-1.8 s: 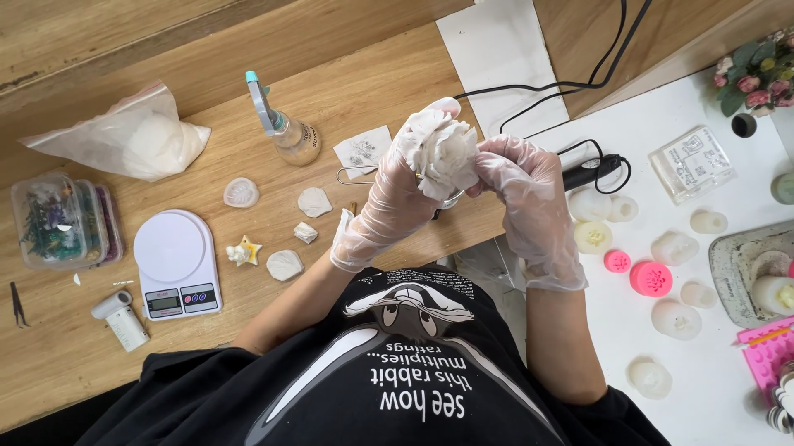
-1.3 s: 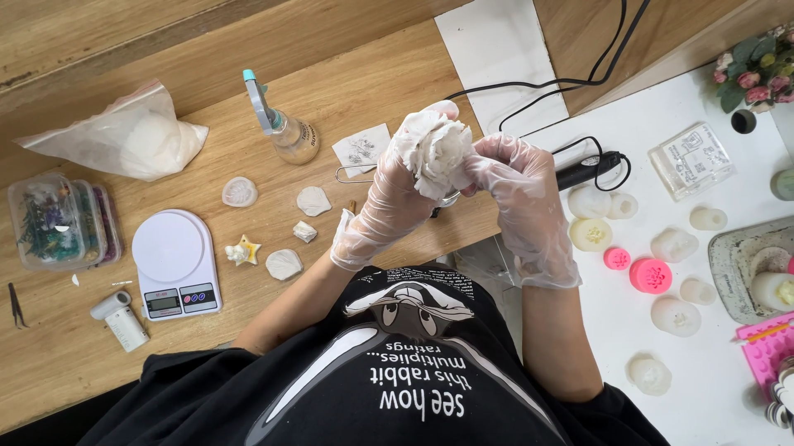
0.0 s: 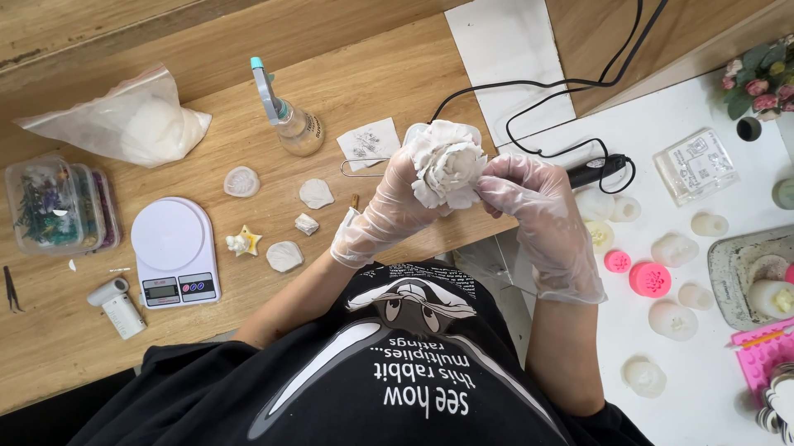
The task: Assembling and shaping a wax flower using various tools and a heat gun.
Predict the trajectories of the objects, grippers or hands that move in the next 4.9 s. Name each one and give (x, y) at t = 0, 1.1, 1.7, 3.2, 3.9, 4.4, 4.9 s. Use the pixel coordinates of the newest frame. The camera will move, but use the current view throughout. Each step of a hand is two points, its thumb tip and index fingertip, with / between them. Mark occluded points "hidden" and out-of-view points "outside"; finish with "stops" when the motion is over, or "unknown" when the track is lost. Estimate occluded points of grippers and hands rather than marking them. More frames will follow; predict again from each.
black heat gun with red nozzle: (588, 172) (588, 172) (588, 172) (714, 175) (698, 123) (708, 111) (656, 86)
left hand: (472, 200)/(467, 145) (476, 204)/(473, 148) (465, 187)/(457, 148) (465, 195)/(466, 165) (462, 206)/(466, 176) (458, 201)/(460, 169) (452, 191)/(453, 162)
right hand: (485, 184)/(477, 184) (504, 181)/(486, 183) (585, 171)/(584, 184) outside/(761, 153) outside/(743, 60) outside/(714, 78) outside/(650, 32)

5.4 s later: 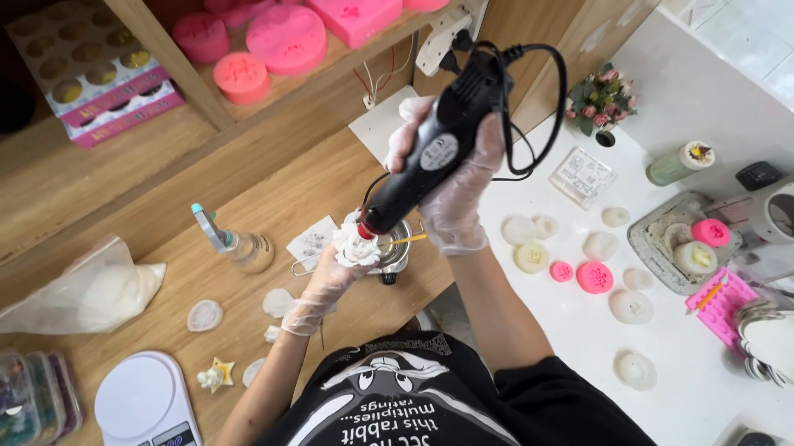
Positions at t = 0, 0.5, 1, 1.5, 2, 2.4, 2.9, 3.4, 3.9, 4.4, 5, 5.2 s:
white wax flower: (356, 245) (350, 239) (349, 236) (352, 236) (353, 236) (354, 237) (366, 239) (364, 236) (351, 237) (332, 250) (313, 269) (310, 267)
black heat gun with red nozzle: (434, 146) (370, 159) (340, 173) (372, 150) (394, 153) (431, 142) (435, 154) (443, 143) (477, 146) (521, 164) (418, 210) (361, 238)
left hand: (377, 261)/(373, 239) (372, 253)/(363, 229) (370, 251)/(362, 227) (374, 253)/(364, 225) (373, 254)/(365, 225) (374, 255)/(366, 226) (388, 254)/(378, 225) (387, 253)/(376, 223) (373, 255)/(368, 228) (355, 260)/(345, 236) (337, 287)/(322, 254) (340, 283)/(323, 249)
right hand: (500, 118)/(426, 116) (511, 98)/(425, 102) (523, 115)/(439, 113) (497, 112)/(412, 112) (521, 110)/(440, 115) (543, 116)/(455, 107) (532, 133)/(453, 123) (530, 113)/(444, 110) (559, 127)/(473, 120) (642, 133)/(564, 134) (491, 200)/(468, 196) (468, 182)/(448, 198)

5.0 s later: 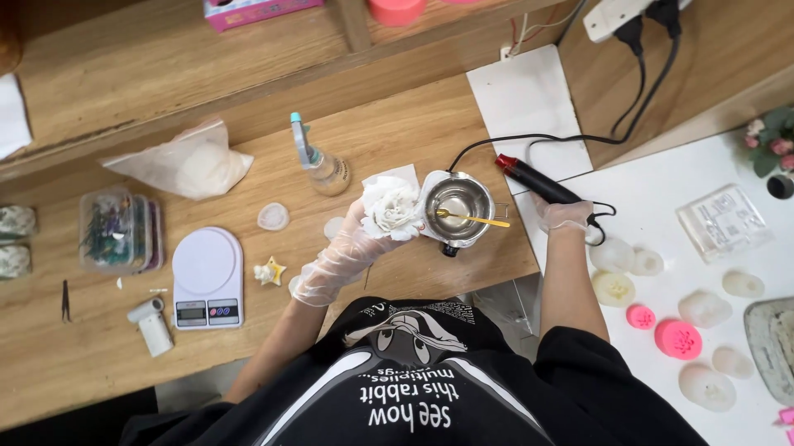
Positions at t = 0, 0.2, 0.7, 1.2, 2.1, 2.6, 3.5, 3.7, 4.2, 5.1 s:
white wax flower: (392, 208) (392, 206) (415, 205) (415, 205) (431, 220) (431, 230) (432, 211) (433, 212) (423, 192) (424, 215)
black heat gun with red nozzle: (543, 186) (497, 200) stops
left hand: (411, 234)/(404, 197) (416, 232)/(410, 192) (434, 220)/(431, 188) (440, 225)/(434, 183) (415, 186)/(439, 188) (438, 262)/(461, 221) (442, 248)/(460, 200) (444, 249)/(458, 197) (449, 224)/(442, 178) (444, 247)/(446, 199)
right hand: (590, 196)/(563, 184) (574, 169)/(542, 179) (435, 199)/(433, 199) (438, 199)/(434, 202) (438, 207)/(435, 197) (424, 218)/(424, 203) (450, 204)/(457, 197) (451, 203)/(459, 200) (470, 188)/(463, 195) (465, 183)/(451, 183)

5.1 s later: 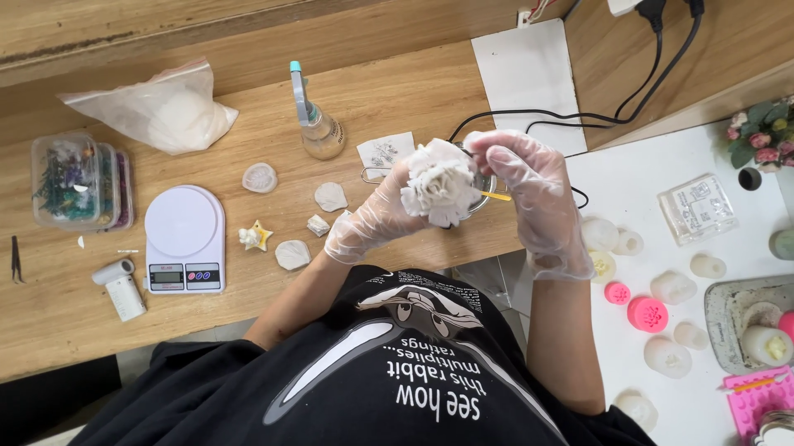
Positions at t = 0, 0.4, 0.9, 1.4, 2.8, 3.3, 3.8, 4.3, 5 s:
white wax flower: (440, 183) (416, 199) (305, 201) (277, 213) (326, 187) (309, 191) (305, 195) (324, 203) (329, 202)
left hand: (459, 218)/(464, 168) (433, 229)/(439, 177) (338, 220)/(314, 187) (316, 219)/(301, 195) (348, 212)/(338, 171) (334, 219)/(333, 170) (329, 219)/(332, 181) (355, 232)/(344, 189) (350, 227)/(349, 185)
right hand: (493, 149)/(476, 149) (428, 158)/(416, 149) (335, 149)/(308, 157) (292, 231)/(288, 175) (407, 278)/(395, 286) (414, 275)/(405, 279) (414, 263)/(406, 264) (379, 199)/(374, 184) (509, 126)/(506, 118)

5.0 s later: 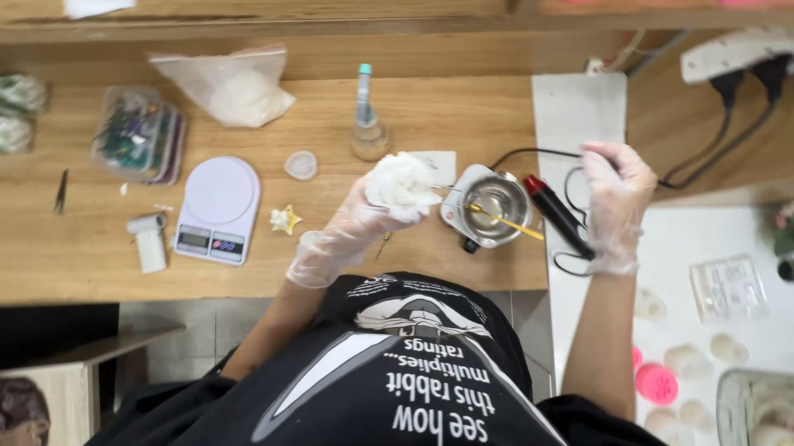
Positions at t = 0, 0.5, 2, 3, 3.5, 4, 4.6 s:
white wax flower: (403, 187) (411, 182) (452, 185) (418, 156) (423, 164) (422, 165) (426, 174)
black heat gun with red nozzle: (557, 217) (561, 213) (720, 162) (553, 271) (533, 257) (535, 252) (662, 242)
left hand: (418, 215)/(424, 175) (428, 211)/(432, 174) (465, 216)/(477, 183) (435, 179)/(434, 158) (434, 185)/(439, 160) (436, 189)/(437, 160) (442, 198)/(445, 168)
right hand: (586, 155)/(585, 147) (560, 237)/(573, 219) (608, 220)/(701, 139) (631, 341)/(524, 231) (608, 311)/(499, 215) (614, 308)/(509, 222) (688, 287)/(653, 224)

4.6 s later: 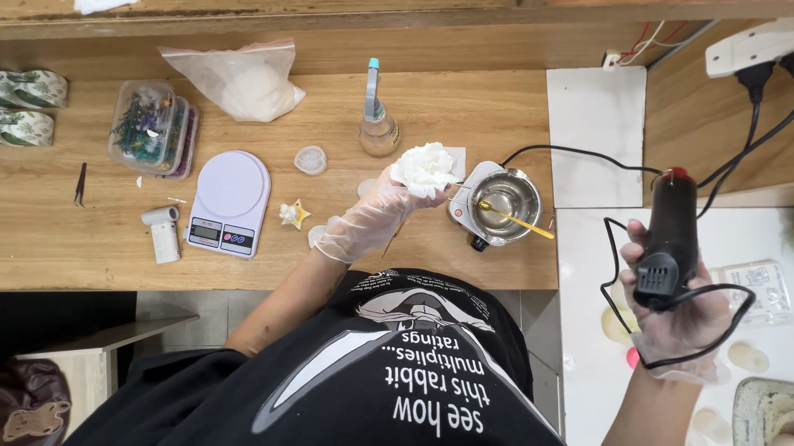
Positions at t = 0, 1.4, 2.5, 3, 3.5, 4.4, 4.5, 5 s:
white wax flower: (424, 170) (456, 203) (456, 202) (450, 192) (428, 178) (422, 168) stops
black heat gun with red nozzle: (670, 238) (613, 224) (613, 224) (613, 224) (613, 224) (686, 224) (725, 218) (718, 180)
left hand: (440, 193)/(444, 163) (469, 235)/(482, 198) (470, 235)/(482, 191) (466, 223)/(475, 178) (444, 208)/(442, 168) (438, 197)/(437, 157) (442, 197)/(441, 154) (444, 196)/(447, 152)
right hand: (696, 285)/(661, 219) (482, 180)/(483, 171) (489, 163)/(474, 143) (496, 169)/(490, 153) (660, 218)/(660, 216) (641, 273)/(634, 243) (665, 283)/(656, 229) (740, 292)/(675, 207)

